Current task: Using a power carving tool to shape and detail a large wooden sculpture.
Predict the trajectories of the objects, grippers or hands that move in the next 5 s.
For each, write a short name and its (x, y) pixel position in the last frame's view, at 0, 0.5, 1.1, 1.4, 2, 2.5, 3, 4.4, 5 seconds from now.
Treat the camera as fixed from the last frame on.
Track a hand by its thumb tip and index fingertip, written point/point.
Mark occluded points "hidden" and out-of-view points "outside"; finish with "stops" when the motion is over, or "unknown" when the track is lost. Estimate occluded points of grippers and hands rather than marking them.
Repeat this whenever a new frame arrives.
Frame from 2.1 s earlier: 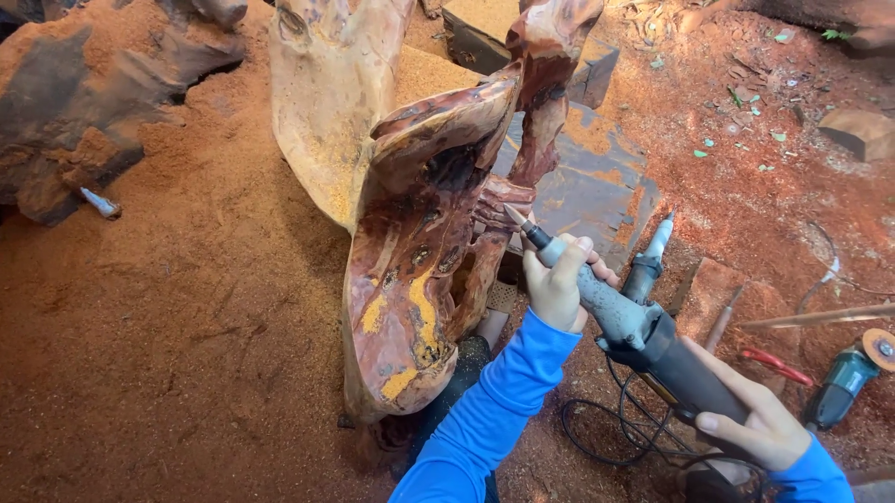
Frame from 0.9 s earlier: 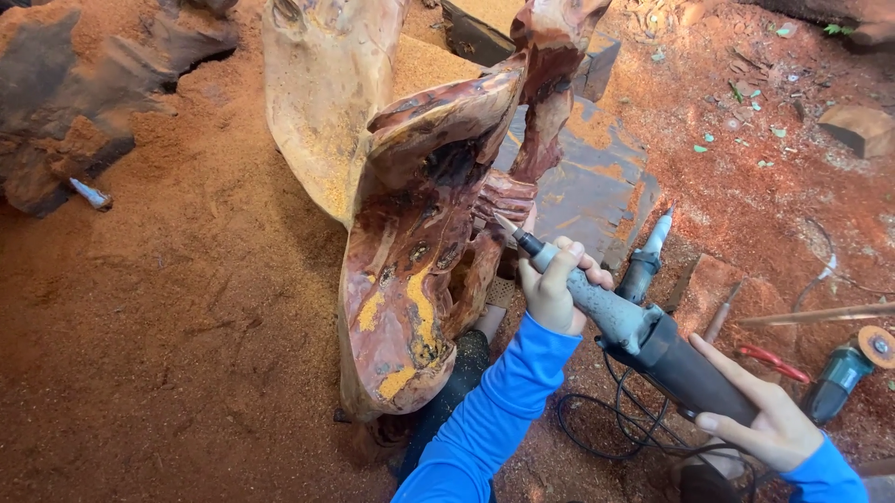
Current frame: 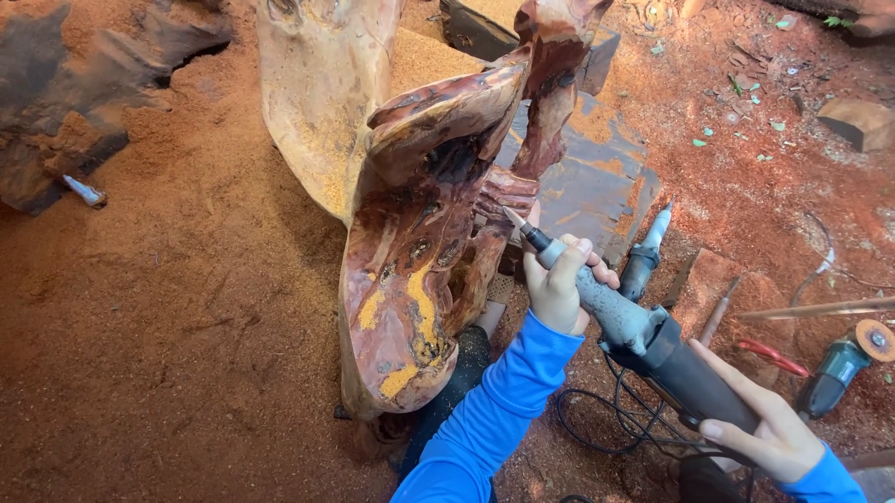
black and grey die grinder: (647, 341) (654, 346) (660, 343) (663, 343) (670, 344) (678, 347) (683, 360) (650, 366) (648, 362)
left hand: (584, 244)/(533, 201) (584, 246)/(533, 198) (583, 240)/(537, 198) (587, 239)/(540, 198) (594, 239)/(547, 199) (603, 242)/(557, 201) (599, 250)/(549, 205) (573, 258)/(529, 209) (573, 254)/(534, 209)
right hand: (702, 423)/(693, 345) (712, 441)/(718, 349) (725, 437)/(724, 344) (732, 440)/(728, 346) (737, 441)/(734, 346) (742, 443)/(741, 350) (755, 468)/(771, 362) (705, 472)/(722, 380) (706, 471)/(720, 376)

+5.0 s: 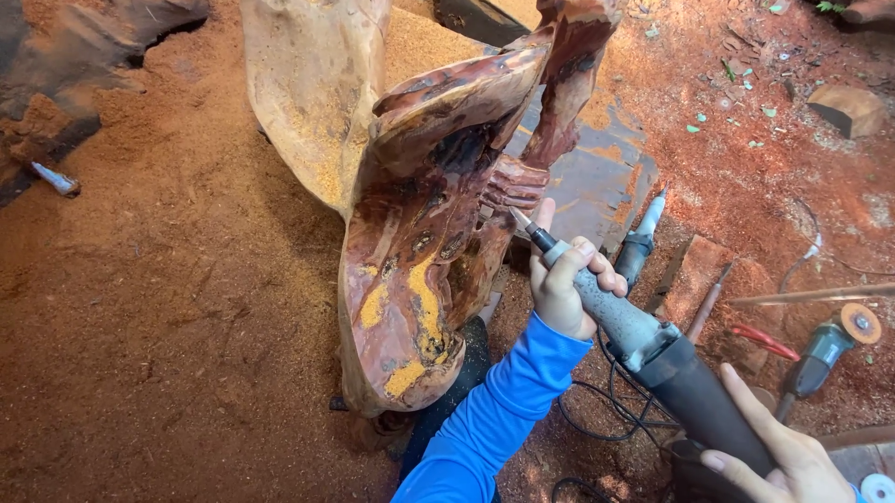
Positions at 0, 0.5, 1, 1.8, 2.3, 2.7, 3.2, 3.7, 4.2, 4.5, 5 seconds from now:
black and grey die grinder: (659, 355) (670, 360) (646, 377) (607, 365) (697, 362) (696, 303) (699, 288) stops
left hand: (588, 248)/(544, 199) (601, 250)/(558, 203) (616, 274)/(593, 231) (587, 263)/(587, 276) (633, 260)/(650, 247) (613, 228)/(623, 202) (607, 222)/(543, 177) (604, 219)/(560, 180) (605, 221)/(543, 174) (604, 221)/(609, 203) (607, 221)/(541, 177)
right hand: (712, 460)/(727, 366) (718, 464)/(737, 371) (666, 462)/(696, 381) (614, 434)/(641, 364) (749, 457)/(766, 365) (775, 394)/(772, 287) (775, 365)/(756, 269) (770, 364)/(747, 269) (770, 366)/(746, 274) stops

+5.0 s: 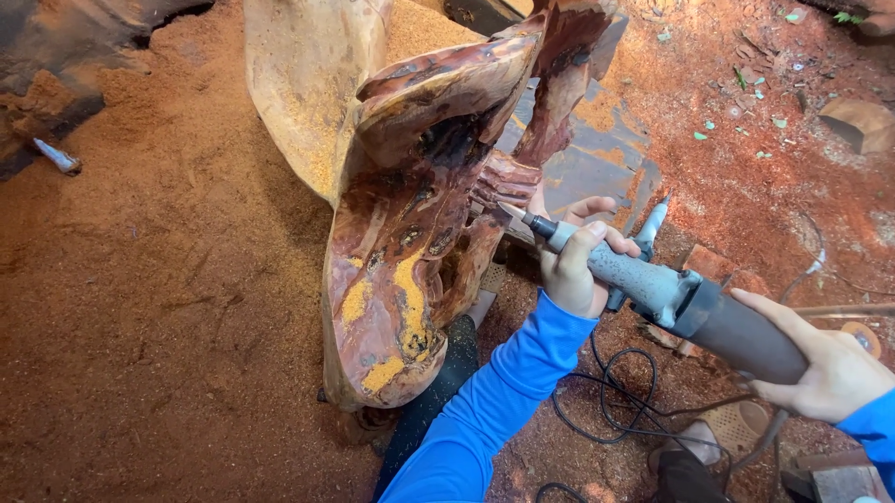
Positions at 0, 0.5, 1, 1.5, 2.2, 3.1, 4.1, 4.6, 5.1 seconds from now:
left hand: (597, 226)/(534, 177) (597, 226)/(535, 178) (599, 228)/(534, 178) (607, 227)/(540, 173) (600, 225)/(533, 173) (605, 227)/(550, 173) stops
right hand: (755, 388)/(737, 291) (754, 384)/(736, 290) (753, 381)/(736, 288) (755, 373)/(738, 283) (738, 375)/(726, 284) (744, 370)/(732, 281) stops

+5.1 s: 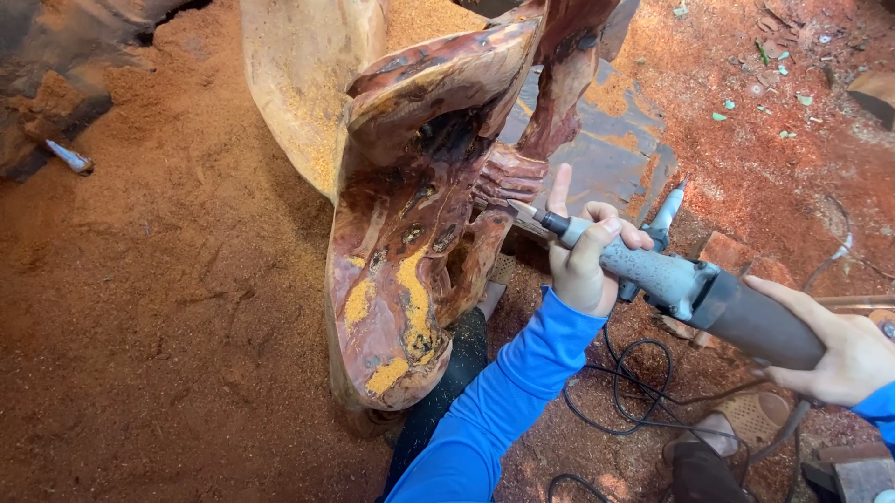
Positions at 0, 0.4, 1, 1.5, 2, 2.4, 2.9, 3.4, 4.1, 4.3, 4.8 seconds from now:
black and grey die grinder: (702, 293) (714, 298) (693, 291) (682, 294) (684, 298) (697, 288) (700, 284) (700, 283) (698, 281) (702, 283) (707, 282)
left hand: (612, 222)/(561, 167) (627, 223)/(573, 167) (607, 219)/(542, 166) (605, 221)/(534, 173) (616, 226)/(539, 169) (620, 215)/(547, 158) (618, 213)/(549, 157) (617, 213)/(547, 158) (613, 212)/(550, 158) (617, 211)/(542, 157) (622, 211)/(541, 160)
right hand: (771, 368)/(756, 273) (779, 376)/(768, 282) (756, 367)/(742, 273) (736, 372)/(724, 279) (729, 376)/(723, 287) (751, 366)/(736, 274) (759, 361)/(743, 268) (761, 358)/(743, 266) (764, 356)/(747, 264) (768, 356)/(751, 264) (773, 358)/(755, 264)

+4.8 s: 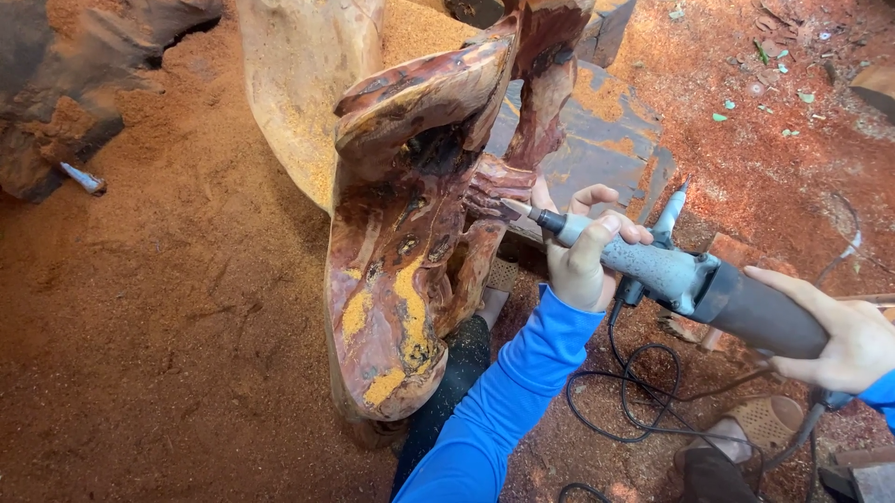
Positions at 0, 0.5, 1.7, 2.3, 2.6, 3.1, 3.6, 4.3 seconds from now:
black and grey die grinder: (702, 286) (705, 289) (705, 288) (689, 296) (677, 301) (631, 355) (590, 365) (586, 363)
left hand: (610, 219)/(532, 171) (614, 219)/(536, 165) (616, 217)/(539, 162) (612, 219)/(545, 162) (609, 226)/(546, 171) (610, 273)/(615, 242) (564, 267)/(562, 274) (567, 267)/(546, 231)
right hand: (776, 362)/(753, 267) (773, 363)/(755, 268) (768, 363)/(752, 268) (738, 375)/(728, 284) (722, 379)/(715, 290) (635, 421)/(656, 347) (596, 444)/(621, 365) (586, 437)/(612, 364)

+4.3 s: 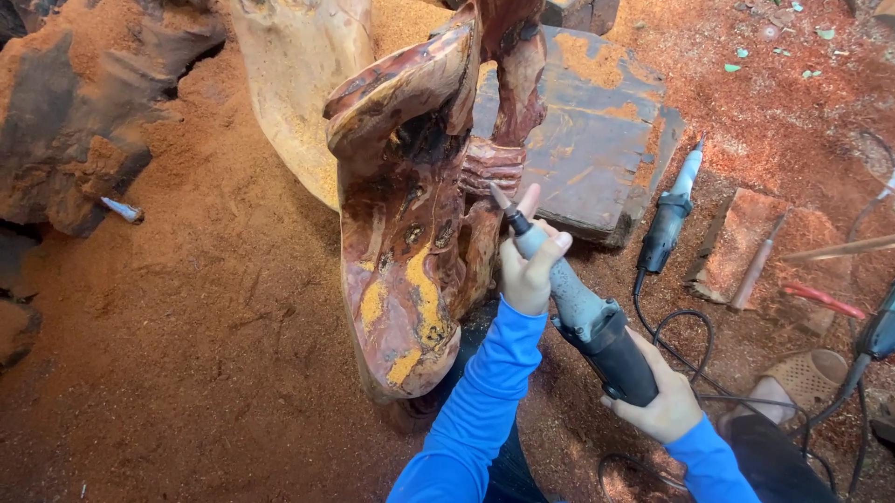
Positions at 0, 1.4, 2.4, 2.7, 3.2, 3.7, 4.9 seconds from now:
black and grey die grinder: (596, 330) (619, 376) (599, 367) (616, 365) (631, 380) (575, 367) (479, 327)
left hand: (562, 237)/(541, 205) (661, 292)/(657, 283) (634, 284)/(639, 283) (653, 286)/(656, 286) (665, 292)/(668, 288) (553, 218)/(566, 141) (490, 155)/(487, 165)
right hand: (606, 402)/(626, 329) (606, 475)/(591, 434) (586, 442)/(570, 408) (603, 446)/(587, 411) (593, 391)/(593, 358) outside/(677, 423) outside/(558, 401)

